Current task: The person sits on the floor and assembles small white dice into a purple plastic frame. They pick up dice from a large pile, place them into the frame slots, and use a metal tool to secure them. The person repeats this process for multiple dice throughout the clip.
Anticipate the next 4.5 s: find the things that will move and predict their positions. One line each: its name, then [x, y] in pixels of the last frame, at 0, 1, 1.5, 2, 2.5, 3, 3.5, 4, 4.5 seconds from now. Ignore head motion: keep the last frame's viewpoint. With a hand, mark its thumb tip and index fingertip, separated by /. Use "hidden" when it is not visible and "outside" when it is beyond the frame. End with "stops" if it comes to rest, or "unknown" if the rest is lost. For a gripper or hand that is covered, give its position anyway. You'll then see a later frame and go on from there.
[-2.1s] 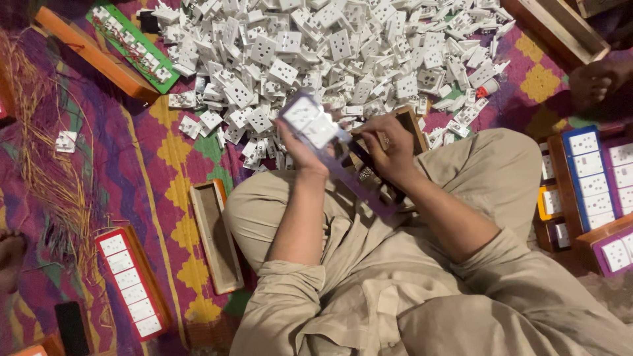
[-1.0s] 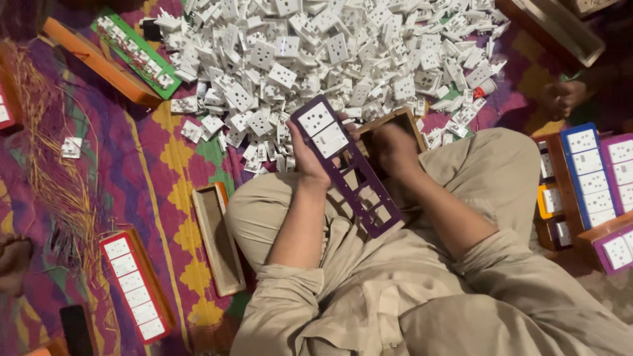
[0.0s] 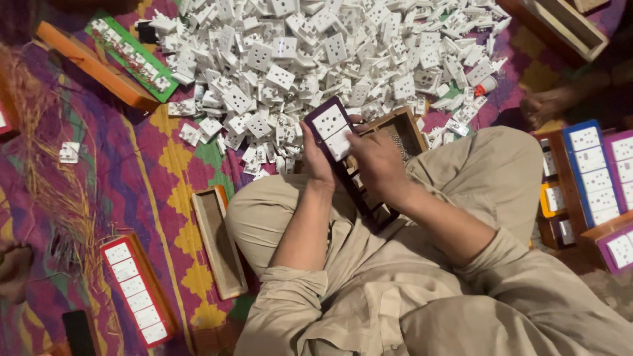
purple switchboard frame with white sockets: [350, 164] [338, 158] [340, 157] [334, 161] [337, 162] [337, 160] [334, 160] [356, 155] [364, 177]
left hand: [297, 124]/[340, 109] [279, 122]/[326, 106] [287, 122]/[322, 108] [279, 128]/[324, 112] [286, 129]/[328, 114] [283, 127]/[327, 113] [277, 124]/[321, 106] [335, 126]/[333, 118] [338, 130]/[357, 130]
right hand: [356, 154]/[346, 135] [326, 144]/[322, 139] [323, 144]/[320, 139] [323, 154]/[316, 145] [325, 160]/[318, 144] [329, 159]/[318, 141] [330, 171]/[322, 145] [367, 175]/[368, 167] [403, 159]/[405, 158]

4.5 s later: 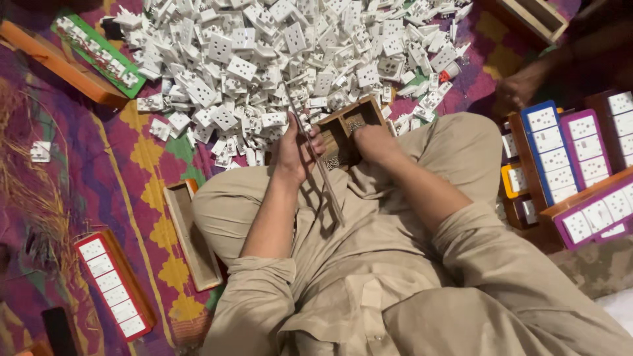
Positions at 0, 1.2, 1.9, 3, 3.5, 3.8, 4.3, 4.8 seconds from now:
purple switchboard frame with white sockets: [316, 160] [324, 158] [329, 166] [331, 168] [332, 164] stops
left hand: [286, 114]/[308, 115] [310, 113]/[327, 117] [314, 117]/[332, 116] [320, 125]/[331, 121] [321, 125]/[328, 115] [322, 125]/[331, 114] [319, 123]/[328, 116] [319, 124]/[328, 118]
right hand: [358, 142]/[361, 142] [329, 114]/[327, 110] [334, 121]/[331, 114] [340, 128]/[343, 123] [333, 123]/[336, 117] [331, 121]/[337, 118] [355, 124]/[349, 111] [350, 126]/[346, 113]

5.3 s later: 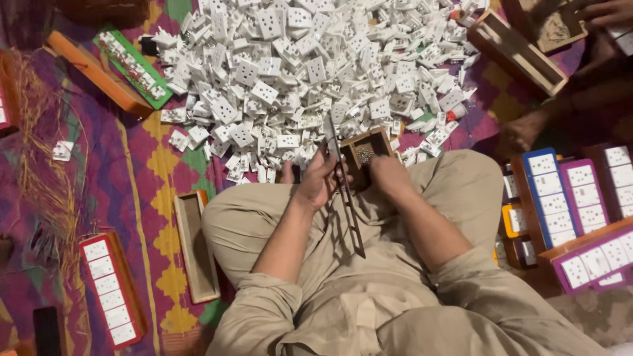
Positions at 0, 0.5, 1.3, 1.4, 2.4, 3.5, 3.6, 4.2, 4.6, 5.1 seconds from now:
purple switchboard frame with white sockets: [344, 185] [336, 188] [336, 184] [336, 184] [324, 193] [331, 189] stops
left hand: [332, 154]/[333, 136] [323, 156]/[324, 140] [325, 156]/[324, 135] [326, 155]/[324, 135] [319, 157]/[324, 139] [324, 159]/[327, 139] [323, 159]/[326, 139] [328, 161]/[330, 138] [333, 163]/[335, 138] [327, 161]/[328, 138]
right hand: [371, 163]/[369, 160] [374, 165]/[374, 168] [341, 156]/[340, 154] [341, 158]/[340, 154] [341, 157]/[344, 154] [340, 160]/[343, 156] [339, 160]/[343, 155] [341, 164]/[345, 158] [342, 157]/[350, 163] [352, 155]/[350, 154]

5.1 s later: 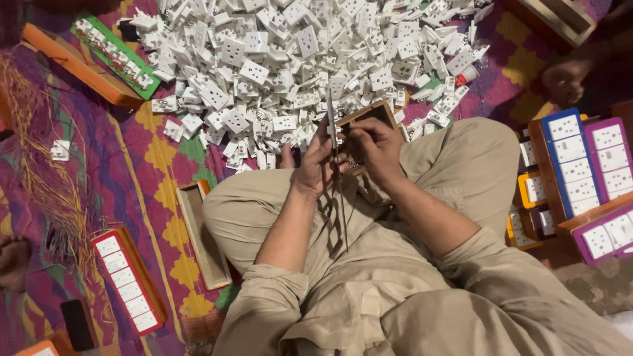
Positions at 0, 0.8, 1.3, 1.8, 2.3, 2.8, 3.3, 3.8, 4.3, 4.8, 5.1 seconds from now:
left hand: [327, 142]/[328, 115] [324, 140]/[325, 116] [323, 140]/[323, 116] [326, 142]/[326, 115] [328, 143]/[327, 113] [328, 143]/[326, 114] [331, 144]/[330, 112] [319, 132]/[319, 117] [315, 139]/[323, 129] [319, 137]/[325, 124] [322, 137]/[325, 117]
right hand: [353, 134]/[351, 133] [339, 142]/[337, 137] [338, 142]/[337, 138] [339, 143]/[342, 138] [339, 142]/[341, 138] [341, 145]/[341, 139] [343, 146]/[343, 137] [379, 141]/[379, 140] [379, 139]/[379, 140] [360, 126]/[359, 120] [338, 140]/[338, 135]

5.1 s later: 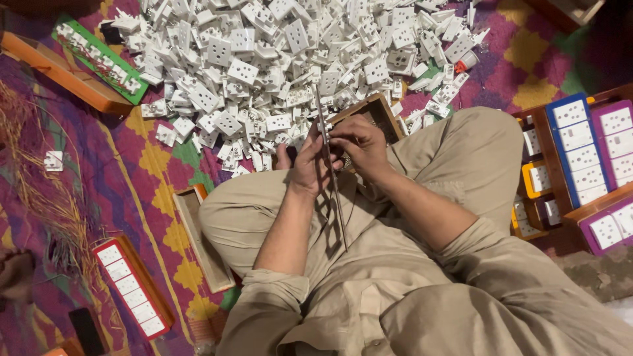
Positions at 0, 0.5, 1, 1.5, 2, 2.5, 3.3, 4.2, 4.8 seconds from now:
purple switchboard frame with white sockets: [331, 168] [332, 170] [336, 168] [346, 184] [345, 178] [351, 164] [350, 169] [337, 168] [338, 168]
left hand: [318, 137]/[320, 116] [321, 140]/[323, 117] [323, 136]/[325, 114] [336, 157]/[337, 122] [336, 149]/[338, 117] [341, 137]/[341, 107] [342, 142]/[341, 110] [327, 142]/[329, 114] [325, 140]/[326, 112]
right hand: [334, 140]/[334, 135] [336, 142]/[336, 136] [338, 142]/[335, 137] [348, 154]/[351, 155] [349, 156]/[345, 153] [350, 135]/[352, 138] [347, 144]/[350, 147] [353, 147]/[346, 139] [351, 144]/[342, 134]

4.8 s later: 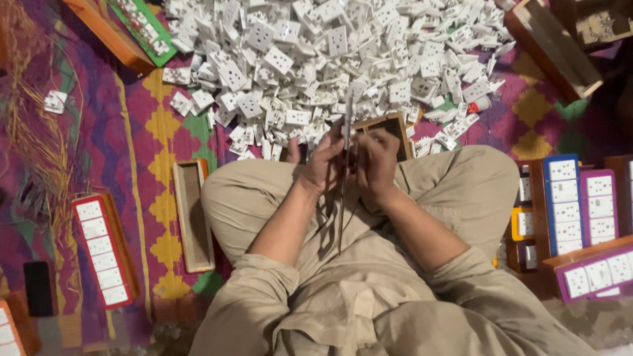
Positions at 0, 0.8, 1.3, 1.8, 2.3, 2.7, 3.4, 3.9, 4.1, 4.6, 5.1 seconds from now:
purple switchboard frame with white sockets: [345, 170] [380, 141] [331, 115] [322, 111] [339, 107] [353, 113] [353, 112] [356, 114] [354, 114] [352, 116] [343, 101]
left hand: [340, 141]/[345, 116] [347, 152]/[282, 124] [352, 160]/[340, 123] [321, 144]/[331, 114] [326, 136]/[347, 122] [335, 137]/[354, 126] [341, 143]/[353, 124] [345, 147]/[356, 125] [341, 149]/[352, 128] [342, 144]/[350, 124] [341, 144]/[342, 119]
right hand: [364, 149]/[359, 138] [443, 153]/[435, 140] [408, 97]/[407, 94] [381, 152]/[381, 154] [377, 132]/[376, 123] [357, 151]/[359, 149] [355, 153]/[359, 148] [359, 152]/[366, 147] [363, 159]/[368, 146] [366, 164]/[372, 143] [367, 155]/[370, 140]

